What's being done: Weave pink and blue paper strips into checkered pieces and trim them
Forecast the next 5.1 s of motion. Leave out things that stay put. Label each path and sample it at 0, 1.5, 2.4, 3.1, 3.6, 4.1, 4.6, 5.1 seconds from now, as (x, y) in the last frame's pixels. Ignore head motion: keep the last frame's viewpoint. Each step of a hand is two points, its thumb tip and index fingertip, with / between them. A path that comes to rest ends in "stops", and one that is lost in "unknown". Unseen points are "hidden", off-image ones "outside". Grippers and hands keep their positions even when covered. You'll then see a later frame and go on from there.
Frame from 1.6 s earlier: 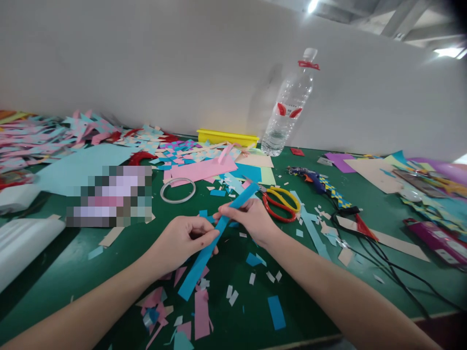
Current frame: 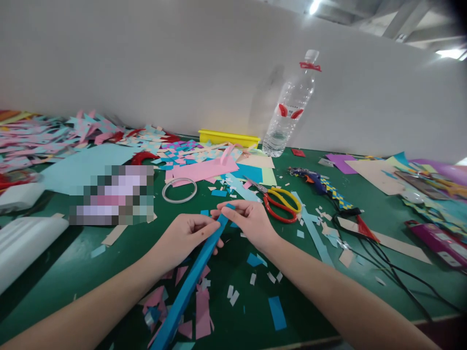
red and yellow scissors: (278, 200) (278, 200) (278, 200) (278, 200) (271, 199) (272, 194) (274, 188) (270, 211)
blue paper strip: (196, 272) (202, 264) (239, 172) (218, 207) (207, 211) (209, 212) (200, 218) (224, 217)
left hand: (221, 224)/(220, 241) (223, 229)/(217, 238) (199, 203)/(199, 208) (201, 214)/(209, 207) (203, 215)/(208, 209) (203, 214)/(211, 209) (204, 219)/(212, 206) (210, 220)/(226, 219)
right hand: (224, 210)/(217, 207) (233, 200)/(231, 206) (279, 169)/(279, 175) (239, 195)/(238, 198) (270, 196)/(274, 192) (275, 197)/(278, 191) (274, 200)/(277, 182) (279, 225)/(270, 203)

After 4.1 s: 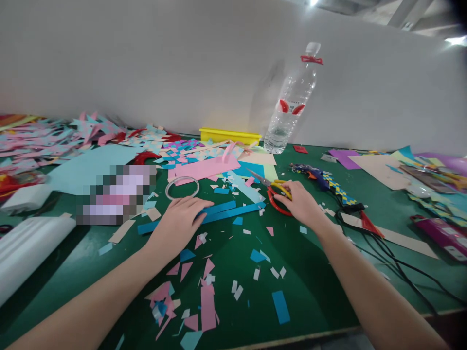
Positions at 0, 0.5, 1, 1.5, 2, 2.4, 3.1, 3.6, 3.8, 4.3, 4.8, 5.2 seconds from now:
red and yellow scissors: (274, 191) (276, 185) (272, 207) (269, 214) (268, 215) (268, 216) (264, 217) (261, 218) (262, 216) (265, 214) (262, 216) (260, 217)
blue paper strip: (212, 209) (203, 215) (226, 214) (232, 213) (232, 213) (238, 213) (237, 213) (237, 211) (237, 209) (231, 210) stops
blue paper strip: (208, 218) (208, 218) (208, 218) (220, 222) (167, 233) (167, 233) (165, 234) (165, 236) (165, 240) (217, 223) (217, 223) (223, 220)
left hand: (206, 212)/(214, 207) (207, 217)/(215, 203) (213, 217)/(229, 216) (216, 221)/(232, 217) (213, 225)/(239, 222) (217, 229)/(237, 215) (216, 228)/(237, 215) (219, 229)/(239, 213) (217, 224)/(238, 208) (213, 222)/(231, 218) (206, 224)/(232, 217) (207, 223)/(232, 218)
right hand: (277, 194)/(280, 187) (276, 197)/(278, 179) (281, 221)/(272, 199) (282, 226)/(270, 207) (281, 227)/(267, 207) (281, 228)/(267, 209) (275, 230)/(262, 212) (269, 231)/(258, 212) (273, 229)/(261, 210) (276, 226)/(263, 207) (273, 228)/(260, 209) (270, 228)/(258, 211)

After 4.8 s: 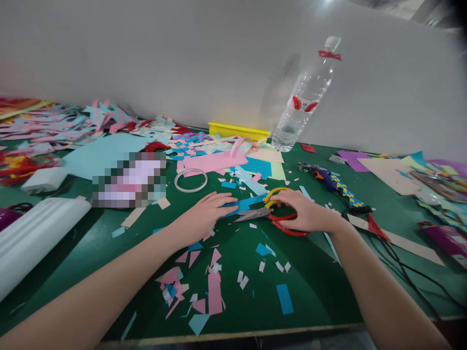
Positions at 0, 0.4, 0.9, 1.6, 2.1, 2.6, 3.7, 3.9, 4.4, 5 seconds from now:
left hand: (214, 215)/(239, 211) (215, 214)/(239, 211) (214, 213)/(239, 210) (223, 206)/(235, 201) (217, 211)/(219, 208) (222, 210)/(236, 207) (204, 218)/(241, 205) (205, 220)/(241, 206) (206, 220)/(241, 206) (222, 218)/(230, 197)

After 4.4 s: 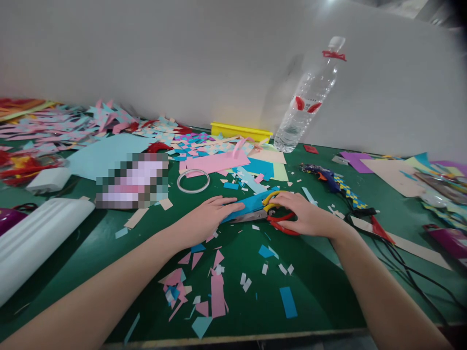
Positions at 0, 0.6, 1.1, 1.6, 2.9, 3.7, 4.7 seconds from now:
blue paper strip: (233, 215) (236, 214) (238, 213) (241, 214) (241, 215) (246, 213) (245, 213)
left hand: (208, 221)/(244, 208) (226, 219)/(233, 198) (228, 214)/(234, 204) (224, 216)/(247, 211) (215, 224)/(248, 210) (213, 225)/(247, 211) (231, 214)/(243, 215)

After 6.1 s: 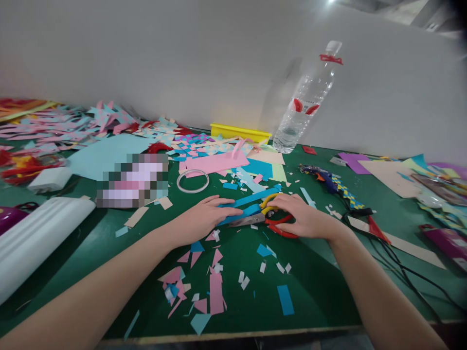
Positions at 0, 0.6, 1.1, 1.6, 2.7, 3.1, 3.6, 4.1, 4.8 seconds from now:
red and yellow scissors: (266, 216) (270, 214) (265, 215) (263, 217) (257, 221) (255, 224) (264, 219) (292, 180) (292, 183)
left hand: (222, 216)/(244, 213) (226, 215)/(237, 214) (222, 215)/(237, 216) (222, 215)/(237, 215) (221, 216)/(237, 215) (221, 216)/(237, 215) (222, 216)/(237, 209) (227, 227)/(236, 209) (221, 210)/(223, 212)
right hand: (275, 228)/(265, 211) (277, 228)/(269, 210) (272, 226)/(264, 211) (270, 227)/(261, 212) (265, 232)/(255, 217) (262, 234)/(254, 218) (275, 228)/(265, 213) (295, 188)/(301, 178) (295, 189)/(306, 173)

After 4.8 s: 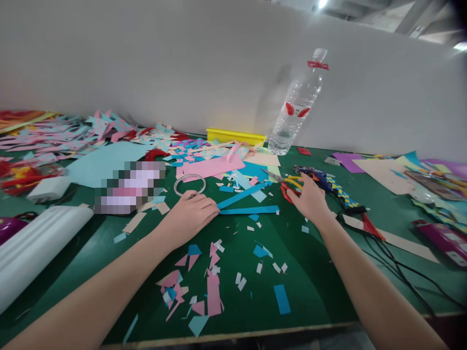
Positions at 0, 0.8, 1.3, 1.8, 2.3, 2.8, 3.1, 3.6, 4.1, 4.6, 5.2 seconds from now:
red and yellow scissors: (286, 184) (294, 190) stops
blue paper strip: (232, 199) (235, 215) (198, 220) (241, 204) (235, 203) (231, 199) (228, 198) (233, 198) (232, 206) stops
left hand: (216, 213)/(219, 215) (211, 201)/(211, 201) (211, 194)/(211, 192) (224, 206)/(224, 205) (222, 204)/(223, 202) (216, 198)/(222, 201) (215, 196)/(225, 202) (221, 205)/(224, 200) (224, 213)/(226, 201) (222, 208)/(220, 208) (220, 205)/(220, 208)
right hand: (290, 189)/(300, 174) (294, 187)/(294, 173) (248, 186)/(249, 165) (228, 223)/(230, 190) (247, 197)/(241, 189) (250, 190)/(239, 189) (249, 192)/(238, 187) (250, 190)/(248, 180) (231, 212)/(233, 193) (235, 206)/(237, 192) (237, 206)/(238, 192)

